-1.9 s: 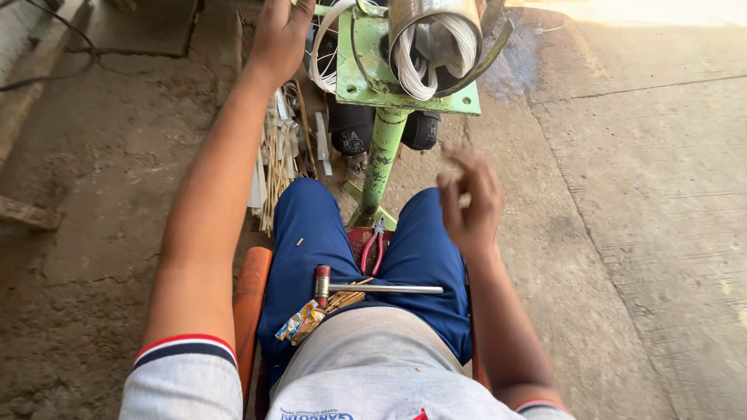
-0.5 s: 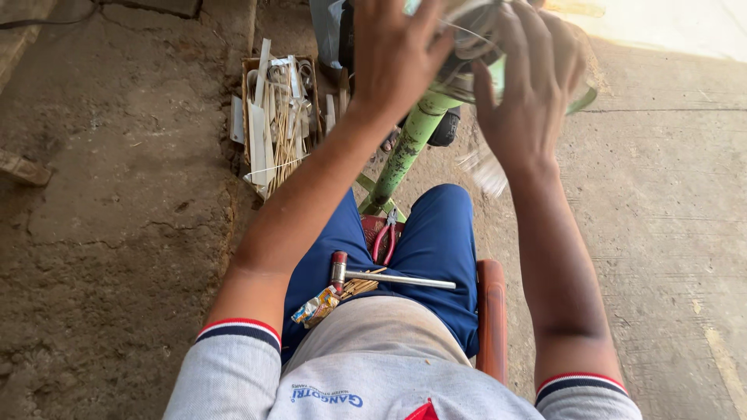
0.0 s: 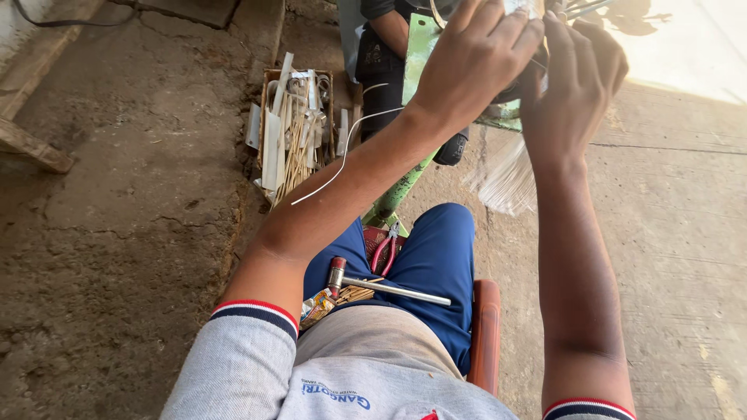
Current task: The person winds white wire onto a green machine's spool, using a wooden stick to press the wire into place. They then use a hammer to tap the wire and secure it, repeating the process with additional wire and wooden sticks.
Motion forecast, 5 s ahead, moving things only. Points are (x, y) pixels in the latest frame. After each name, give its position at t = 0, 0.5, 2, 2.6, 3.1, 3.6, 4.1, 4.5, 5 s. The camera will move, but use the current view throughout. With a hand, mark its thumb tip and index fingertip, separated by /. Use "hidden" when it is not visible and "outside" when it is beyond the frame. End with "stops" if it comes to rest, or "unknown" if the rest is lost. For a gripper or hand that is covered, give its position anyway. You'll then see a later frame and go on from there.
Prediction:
metal cylinder spool wound with white wire: (525, 23) (533, 74) (506, 64) (509, 62) (507, 63) (514, 67) (508, 68) (484, 106) hidden
left hand: (512, 36)/(526, 17) (510, 62)/(528, 48) (458, 101)/(465, 89) (471, 100)/(470, 96) (463, 96)/(467, 89) (453, 94)/(474, 85) (455, 93)/(467, 81) (445, 103)/(445, 102) (328, 229)/(338, 217)
right hand: (538, 57)/(551, 19) (556, 76)/(558, 54) (513, 105)/(504, 90) (512, 106)/(500, 98) (482, 105)/(505, 85) (487, 129)/(514, 95) (489, 116)/(503, 86) (473, 126)/(499, 107) (383, 259)/(383, 253)

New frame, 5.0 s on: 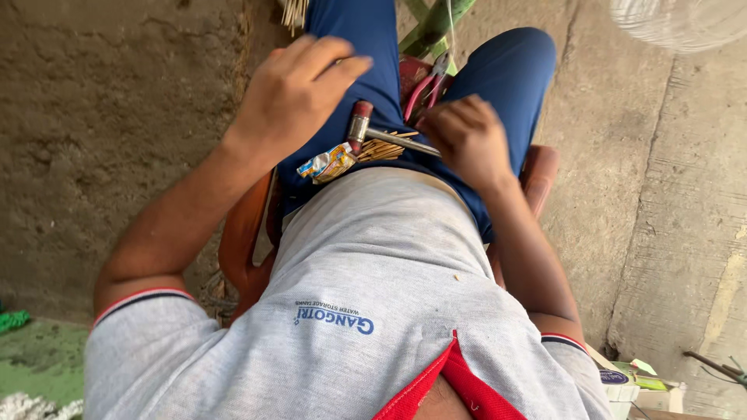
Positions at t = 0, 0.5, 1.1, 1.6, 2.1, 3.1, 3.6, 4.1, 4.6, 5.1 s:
thin wooden stick: hidden hidden (391, 134) (403, 125) (450, 112) (550, 93) (520, 95) (520, 82) (518, 92) (512, 88)
left hand: (349, 75)/(367, 57) (354, 134)/(351, 127) (371, 136)/(369, 120) (383, 143)/(379, 133) (369, 151)/(373, 145) outside outside outside outside outside
right hand: (422, 126)/(423, 118) (382, 149)/(374, 141) (395, 122)/(392, 121) (419, 123)/(420, 123) (485, 118)/(481, 112) (572, 100)/(584, 90) (537, 93)/(542, 84) (538, 70)/(544, 57) (539, 85)/(547, 71) (527, 85)/(532, 81)

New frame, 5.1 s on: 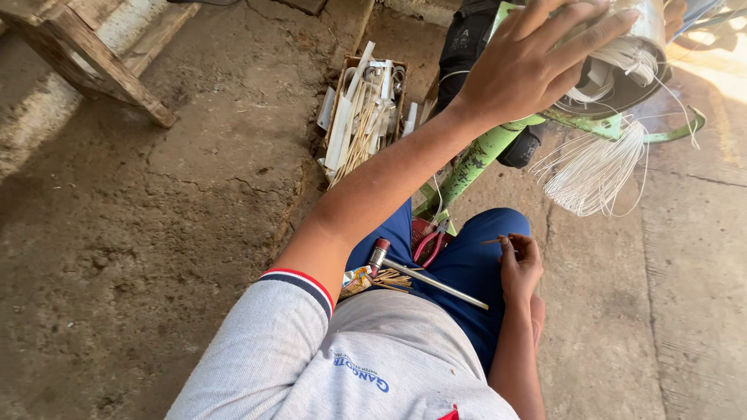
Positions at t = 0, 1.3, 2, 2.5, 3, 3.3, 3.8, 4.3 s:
metal cylinder spool wound with white wire: (622, 49) (626, 64) (625, 72) (622, 81) (631, 74) (624, 66) (613, 76) (602, 73)
thin wooden stick: (494, 241) (500, 243) (499, 243) (501, 241) (506, 234) (543, 230) (495, 247) (512, 246)
left hand: (583, 53)/(625, 23) (587, 55)/(623, 26) (584, 62)/(614, 34) (575, 63)/(587, 51) (588, 77)/(615, 47) (585, 122)/(611, 100) (554, 96)/(584, 79) (562, 99)/(578, 85)
right hand: (504, 239)/(509, 238) (509, 242)/(513, 241) (507, 240)/(513, 240) (507, 242)/(514, 239) (512, 243)/(516, 242) (551, 246)/(557, 246) (503, 257)/(508, 256) (531, 262)/(537, 258)

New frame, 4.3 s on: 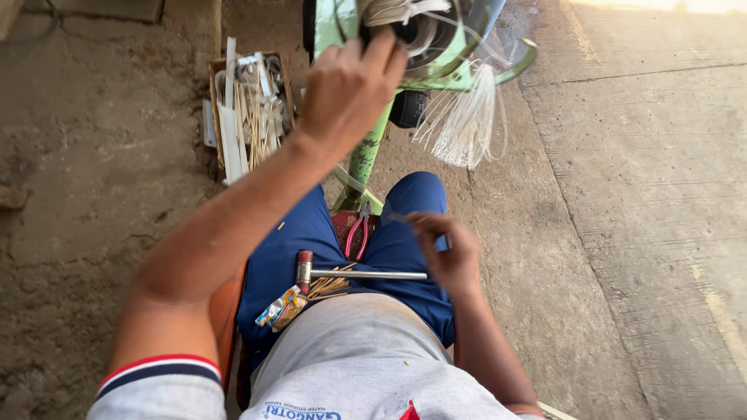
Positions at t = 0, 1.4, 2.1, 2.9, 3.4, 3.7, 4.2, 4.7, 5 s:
red-tipped hammer with metal handle: (354, 274) (354, 274) (354, 274) (354, 274) (354, 274) (354, 274) (354, 274) (358, 278) (372, 271)
metal cylinder spool wound with white wire: (412, 20) (461, 11) (458, 14) (460, 12) (469, 18) (465, 18) (453, 1) (453, 14) (456, 27)
left hand: (389, 57)/(397, 39) (442, 69)/(446, 52) (438, 64)/(440, 29) (439, 70)/(438, 71) (443, 68)/(444, 48) (436, 77)/(431, 84) (450, 84)/(439, 54) (434, 92)/(446, 45) (427, 85)/(443, 48)
right hand: (421, 226)/(422, 221) (486, 38)/(484, 51) (491, 38)/(494, 57) (476, 47)/(472, 52) (486, 42)/(493, 60) (480, 58)/(483, 65) (435, 157)/(434, 162) (361, 288)/(361, 274) (372, 281)/(375, 270)

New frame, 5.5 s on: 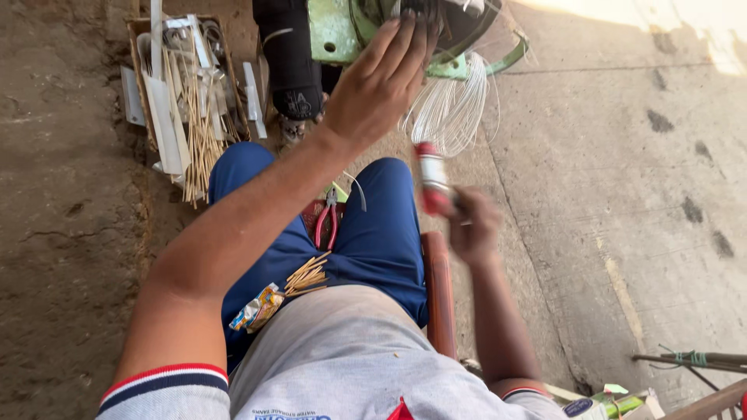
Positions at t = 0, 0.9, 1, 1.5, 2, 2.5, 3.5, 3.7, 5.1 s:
red-tipped hammer with metal handle: (441, 192) (484, 79) (493, 105) (481, 68) (494, 95) (498, 91) (484, 52) (486, 59) (475, 141)
metal cylinder spool wound with white wire: (444, 16) outside outside outside outside outside stops
left hand: (416, 61)/(424, 24) (424, 89)/(407, 31) (424, 87)/(409, 24) (420, 82)/(408, 31) (409, 65)/(416, 26) (406, 63)/(415, 30) (405, 63)/(415, 27) (405, 64)/(414, 32) (403, 64)/(419, 17)
right hand: (445, 206)/(451, 195) (515, 82)/(520, 79) (520, 85)/(520, 82) (522, 70)/(523, 77) (522, 73)/(525, 74) (521, 73)/(528, 72) (518, 67)/(531, 73) (526, 60)/(532, 68) (487, 158)/(501, 141)

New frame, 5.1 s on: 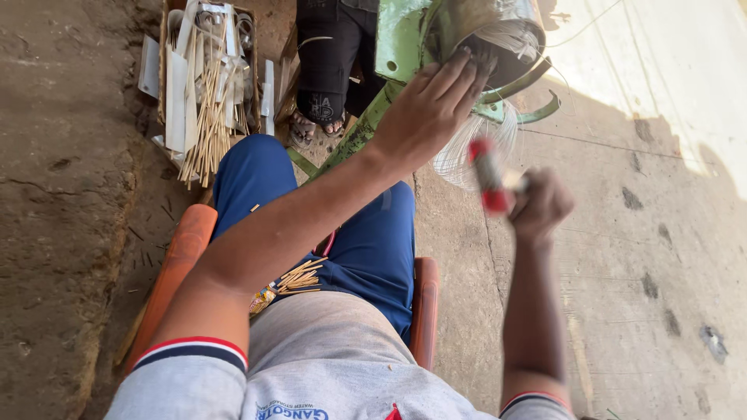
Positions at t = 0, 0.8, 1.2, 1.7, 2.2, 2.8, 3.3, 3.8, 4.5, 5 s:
red-tipped hammer with metal handle: (504, 180) (379, 272) (375, 270) (377, 236) (321, 228) (371, 280) (386, 308) stops
metal cylinder spool wound with white wire: (495, 35) (494, 16) (491, 19) hidden hidden hidden (566, 52) (566, 52) (531, 22) (539, 17)
thin wooden stick: hidden hidden hidden hidden hidden hidden (378, 256) (477, 176) (505, 94) (477, 48)
left hand: (455, 99)/(483, 62) (476, 60)/(469, 66) (473, 42)/(458, 45) (336, 176)/(333, 169) (275, 259)/(271, 256) (316, 250)/(314, 249) (373, 255)/(369, 246) (449, 159)/(453, 135) (436, 49)/(440, 41) (421, 70)/(446, 43)
right hand: (513, 197)/(524, 184) (384, 277)/(388, 274) (380, 275)/(386, 272) (388, 257)/(387, 249) (338, 243)/(330, 230) (387, 303)/(383, 282) (390, 289)/(394, 270) (476, 188)/(485, 187) (502, 123)/(514, 131) (487, 48)/(496, 53)

